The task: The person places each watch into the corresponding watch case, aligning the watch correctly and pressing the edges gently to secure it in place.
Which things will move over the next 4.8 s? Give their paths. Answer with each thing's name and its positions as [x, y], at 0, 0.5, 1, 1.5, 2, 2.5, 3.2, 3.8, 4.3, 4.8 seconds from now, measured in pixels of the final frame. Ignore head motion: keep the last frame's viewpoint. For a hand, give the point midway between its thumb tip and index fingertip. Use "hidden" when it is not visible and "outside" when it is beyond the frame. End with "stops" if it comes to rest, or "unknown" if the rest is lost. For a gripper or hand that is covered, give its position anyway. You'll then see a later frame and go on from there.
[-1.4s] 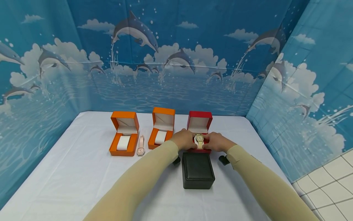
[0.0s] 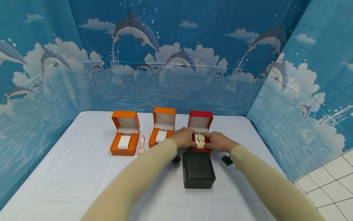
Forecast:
left hand: [202, 139] [196, 134] [195, 120] [198, 110] [198, 112] [199, 113] [199, 116] [200, 119] [200, 122] [201, 125]
right hand: [208, 141] [209, 140] [218, 126] [217, 110] [214, 114] [215, 115] [215, 117] [215, 121] [215, 124] [215, 126]

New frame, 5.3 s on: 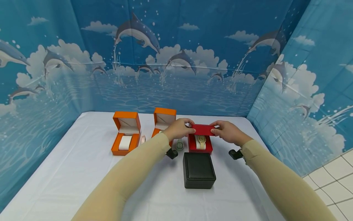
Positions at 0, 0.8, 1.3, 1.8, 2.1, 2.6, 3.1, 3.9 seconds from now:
left hand: [201, 128] [201, 134] [201, 138] [200, 139] stops
right hand: [215, 129] [216, 135] [216, 140] stops

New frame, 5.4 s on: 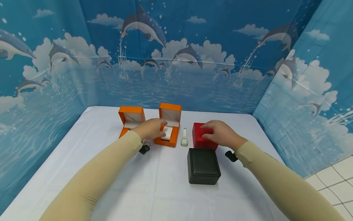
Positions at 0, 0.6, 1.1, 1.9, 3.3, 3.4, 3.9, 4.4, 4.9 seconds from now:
mint green watch: [184, 141] [184, 141] [184, 141] [184, 141] [182, 140] [182, 140] [182, 139] [182, 135] [182, 132]
left hand: [173, 129] [170, 132] [170, 136] [170, 135] [172, 133] [172, 133] [173, 133] [173, 132] [173, 128]
right hand: [208, 132] [195, 138] [191, 142] [190, 144] [188, 144] [187, 144] [187, 141] [187, 135] [187, 133]

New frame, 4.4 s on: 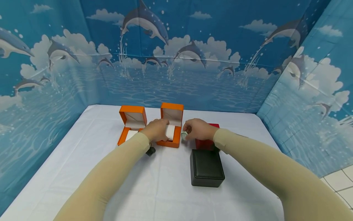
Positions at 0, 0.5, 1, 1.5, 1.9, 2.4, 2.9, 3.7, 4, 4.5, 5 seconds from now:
mint green watch: [184, 135] [184, 132] [181, 128] [183, 126] [183, 125] [184, 123] stops
white watch cushion: [170, 131] [169, 127] [174, 126] [176, 125] [176, 123] [176, 122] stops
left hand: [175, 132] [175, 129] [180, 126] [181, 125] [182, 124] [181, 123] [181, 122] stops
right hand: [189, 136] [190, 133] [189, 128] [188, 128] [189, 127] [189, 124] [189, 123] [188, 121] stops

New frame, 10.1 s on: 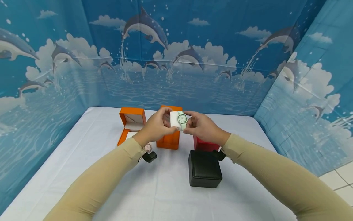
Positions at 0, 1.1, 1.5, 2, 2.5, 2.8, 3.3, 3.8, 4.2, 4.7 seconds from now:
mint green watch: [182, 119] [183, 119] [184, 121] [181, 121] [180, 125] [178, 125] [177, 126] [175, 126] [173, 126] [171, 126]
white watch cushion: [178, 120] [178, 119] [179, 120] [177, 120] [176, 123] [175, 123] [174, 124] [173, 124] [171, 124] [169, 124]
right hand: [189, 120] [189, 121] [189, 122] [187, 122] [184, 124] [181, 124] [179, 125] [177, 125] stops

